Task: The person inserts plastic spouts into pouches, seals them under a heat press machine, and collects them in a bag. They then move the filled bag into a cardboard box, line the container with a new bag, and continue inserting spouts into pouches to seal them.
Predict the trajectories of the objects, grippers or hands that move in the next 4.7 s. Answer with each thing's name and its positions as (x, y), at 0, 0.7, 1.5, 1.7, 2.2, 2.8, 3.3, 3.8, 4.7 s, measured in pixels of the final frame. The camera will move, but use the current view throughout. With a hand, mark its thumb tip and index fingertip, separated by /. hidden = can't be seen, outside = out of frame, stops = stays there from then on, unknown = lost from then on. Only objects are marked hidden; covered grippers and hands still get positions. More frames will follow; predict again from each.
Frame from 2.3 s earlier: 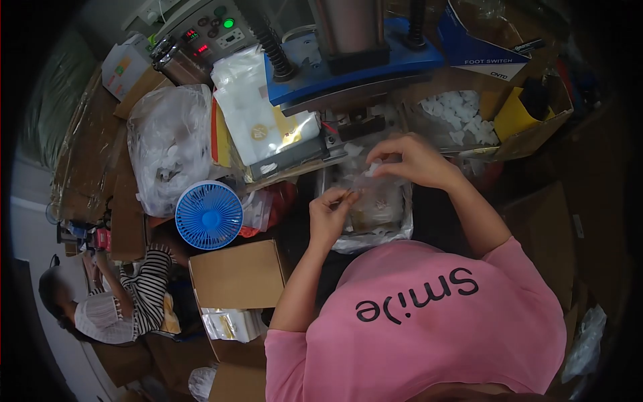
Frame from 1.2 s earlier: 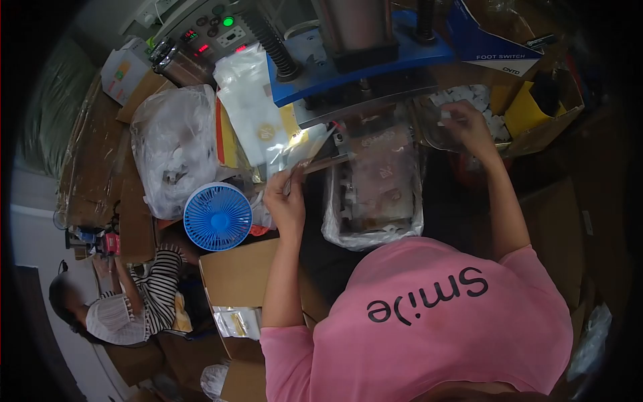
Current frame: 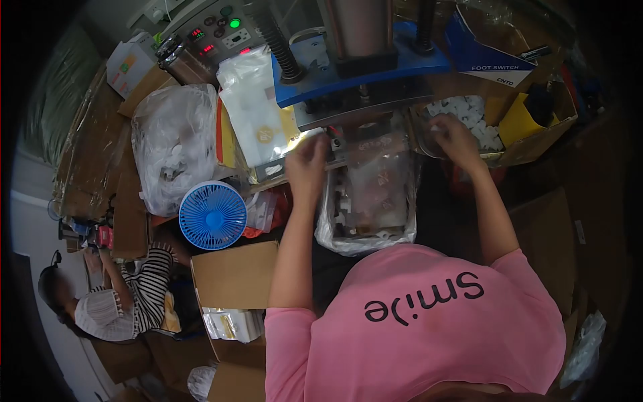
clear printed pouch: (271, 123) (376, 198) (376, 162) (376, 162) hidden hidden hidden hidden hidden
clear printed pouch: hidden (276, 121) (274, 122) (280, 142) (377, 199) (384, 168) (382, 158) (382, 158) hidden
clear printed pouch: hidden hidden hidden hidden (275, 122) (275, 122) (271, 122) (358, 178) (377, 167)
white plastic spout: (435, 128) (382, 162) hidden hidden hidden hidden hidden hidden hidden
white plastic spout: hidden hidden hidden (437, 114) (382, 173) (370, 123) (370, 125) (370, 126) hidden
white plastic spout: hidden hidden hidden hidden hidden hidden (435, 133) (398, 142) hidden
left hand: (330, 141)/(318, 136) (362, 199)/(362, 200) (314, 157)/(291, 138) (291, 179)/(284, 170) (361, 200)/(362, 195) (363, 157)/(365, 160) (312, 146)/(297, 135) (341, 192)/(340, 188) (321, 138)/(307, 131)
right hand: (437, 134)/(433, 122) (380, 172)/(386, 159) (432, 127)/(435, 114) (438, 123)/(442, 108) (387, 176)/(385, 167) (422, 123)/(421, 110) (436, 140)/(435, 129) (400, 152)/(400, 138) (433, 118)/(434, 107)

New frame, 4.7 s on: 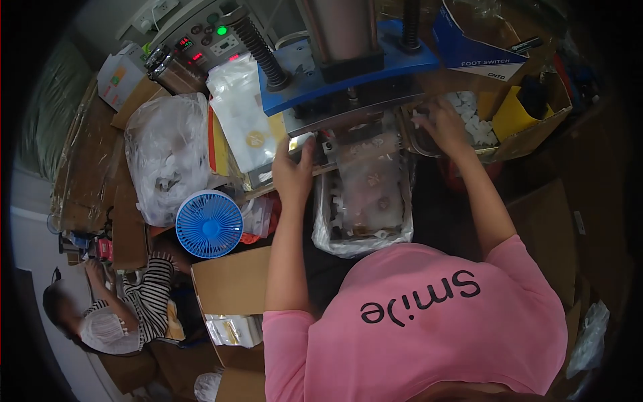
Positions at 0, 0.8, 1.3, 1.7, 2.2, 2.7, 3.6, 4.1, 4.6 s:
clear printed pouch: (261, 128) (373, 199) (374, 172) (372, 170) hidden hidden hidden hidden hidden
clear printed pouch: hidden (265, 127) (265, 127) (274, 148) (373, 201) (375, 163) (377, 164) hidden hidden
clear printed pouch: hidden hidden hidden hidden (268, 131) (268, 131) (348, 183) (373, 173) (371, 161)
white plastic spout: (417, 119) (366, 168) hidden hidden hidden hidden hidden hidden hidden
white plastic spout: hidden hidden (417, 117) (421, 117) (374, 171) (357, 121) (362, 128) hidden hidden
white plastic spout: hidden hidden hidden hidden hidden hidden (388, 149) (356, 126) hidden
left hand: (312, 143)/(298, 136) (356, 200)/(358, 199) (353, 152)/(356, 157) (287, 178)/(282, 169) (358, 204)/(356, 202) (358, 154)/(360, 162) (335, 192)/(333, 191) (358, 159)/(360, 166) (304, 166)/(280, 144)
right hand: (425, 116)/(425, 104) (371, 170)/(364, 160) (422, 114)/(423, 102) (423, 125)/(420, 114) (381, 177)/(373, 168) (440, 111)/(443, 100) (395, 147)/(393, 138) (409, 120)/(406, 108) (434, 121)/(429, 109)

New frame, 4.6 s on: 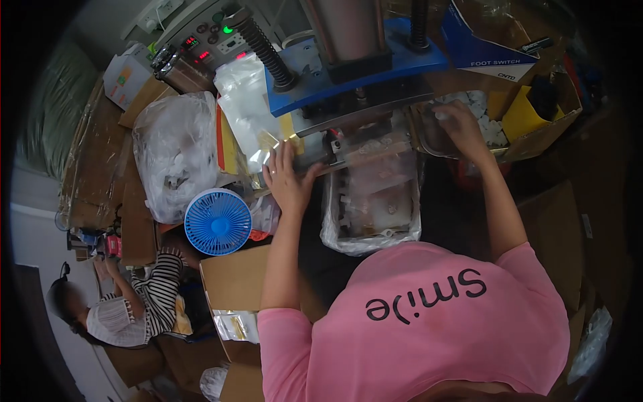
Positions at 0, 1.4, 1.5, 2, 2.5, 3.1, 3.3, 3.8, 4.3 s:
clear printed pouch: (276, 133) (378, 161) (378, 161) (378, 161) hidden hidden hidden hidden hidden
clear printed pouch: hidden (274, 130) (281, 142) (365, 190) (382, 167) (378, 164) (378, 164) hidden hidden
clear printed pouch: hidden hidden hidden (277, 138) (277, 138) (289, 151) (292, 162) (380, 197) (387, 193)
white plastic spout: (440, 115) hidden hidden (369, 142) hidden hidden hidden hidden hidden
white plastic spout: hidden hidden hidden (386, 166) (366, 120) hidden hidden hidden hidden
white plastic spout: hidden hidden hidden hidden hidden hidden (451, 133) (382, 168) (388, 157)
left hand: (313, 165)/(288, 143) (322, 146)/(302, 135) (313, 170)/(293, 152) (360, 196)/(357, 195) (367, 151)/(369, 157) (307, 176)/(298, 161) (297, 176)/(296, 169) (370, 201)/(369, 197) (377, 189)/(376, 189)
right hand: (444, 120)/(438, 108) (449, 118)/(448, 111) (446, 112)/(442, 105) (390, 167)/(384, 154) (440, 112)/(443, 101) (454, 144)/(457, 136) (450, 139)/(448, 133) (386, 172)/(381, 162) (390, 163)/(386, 155)

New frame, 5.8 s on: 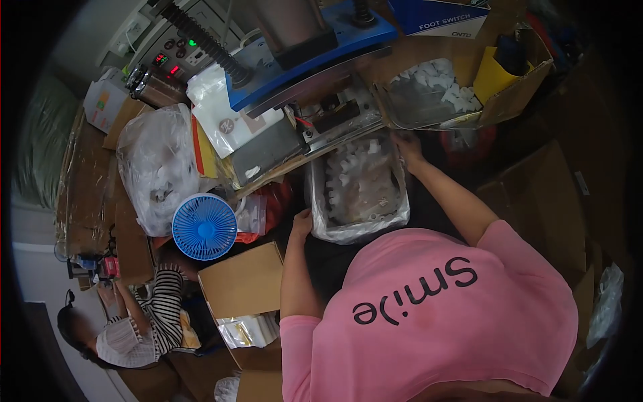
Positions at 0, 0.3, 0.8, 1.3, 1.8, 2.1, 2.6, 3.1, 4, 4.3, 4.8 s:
clear plastic bag of finished pouches: (359, 189) (357, 198) (364, 195) (356, 187) (351, 197) (353, 197) (370, 180) (372, 199) (360, 192) stops
left hand: (313, 210)/(313, 208) (311, 208)/(307, 204) (299, 228)/(297, 234) (244, 232)/(256, 233) (335, 180)/(336, 175) (359, 190)/(362, 193) (340, 189)/(347, 192) (340, 199)/(346, 195) (313, 202)/(316, 207) (316, 183)/(324, 179) (346, 183)/(344, 181)
right hand: (389, 133)/(391, 131) (383, 196)/(374, 194) (478, 140)/(469, 138) (443, 166)/(438, 165) (378, 178)/(370, 176) (355, 178)/(343, 173) (349, 210)/(349, 204) (348, 195)/(332, 192) (358, 175)/(359, 175) (355, 169)/(356, 168) (349, 184)/(343, 182)

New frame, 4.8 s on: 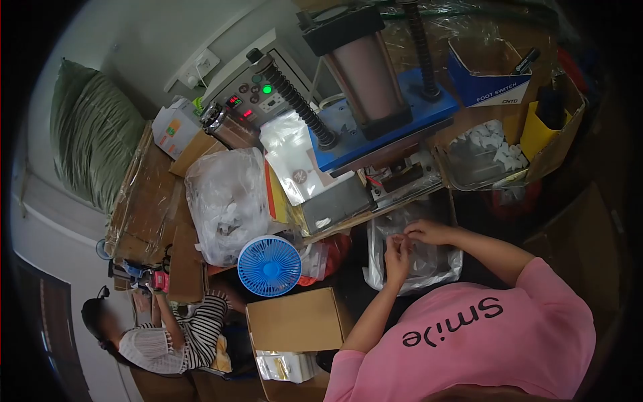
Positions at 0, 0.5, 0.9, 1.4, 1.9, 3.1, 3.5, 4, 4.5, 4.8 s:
clear plastic bag of finished pouches: (416, 251) (414, 246) (412, 248) (413, 255) (421, 240) (609, 304) hidden hidden hidden hidden
empty clear plastic liner bag: hidden hidden hidden hidden hidden (421, 253) (421, 253) (421, 253) (412, 253) (403, 250)
left hand: (406, 239)/(404, 236) (402, 252)/(399, 251) (397, 243)/(392, 240) (403, 254)/(399, 259) (388, 214)/(385, 213) (388, 242)/(393, 237) (370, 264)/(372, 261) (373, 286)/(376, 282) (368, 286)/(365, 284) (359, 290)/(361, 290)
right hand: (409, 240)/(403, 238) (410, 247)/(408, 243) (394, 239)/(389, 236) (404, 236)/(403, 237) (422, 271)/(432, 279) unknown

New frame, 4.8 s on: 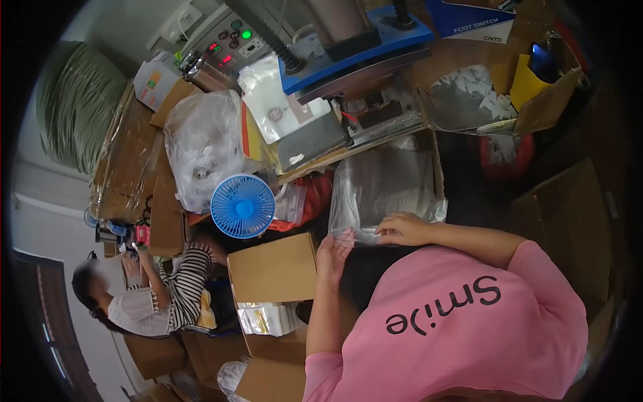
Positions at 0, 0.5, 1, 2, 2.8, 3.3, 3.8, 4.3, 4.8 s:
empty clear plastic liner bag: (384, 196) (409, 194) (414, 198) (403, 198) (415, 206) (412, 196) (414, 202) (411, 200) (409, 201)
left hand: (335, 233)/(337, 233) (363, 215)/(349, 210) (367, 206)/(351, 205) (328, 167)/(324, 166) (351, 150)/(343, 148) (357, 147)/(345, 144) (367, 149)/(361, 144) (370, 155)/(361, 148) (369, 167)/(353, 159)
right hand: (382, 241)/(382, 236) (472, 140)/(469, 139) (450, 214)/(452, 217) (445, 142)/(446, 135) (446, 143)/(449, 128) (446, 138)/(447, 126) (451, 137)/(455, 125) (447, 131)/(452, 118) (419, 187)/(416, 180)

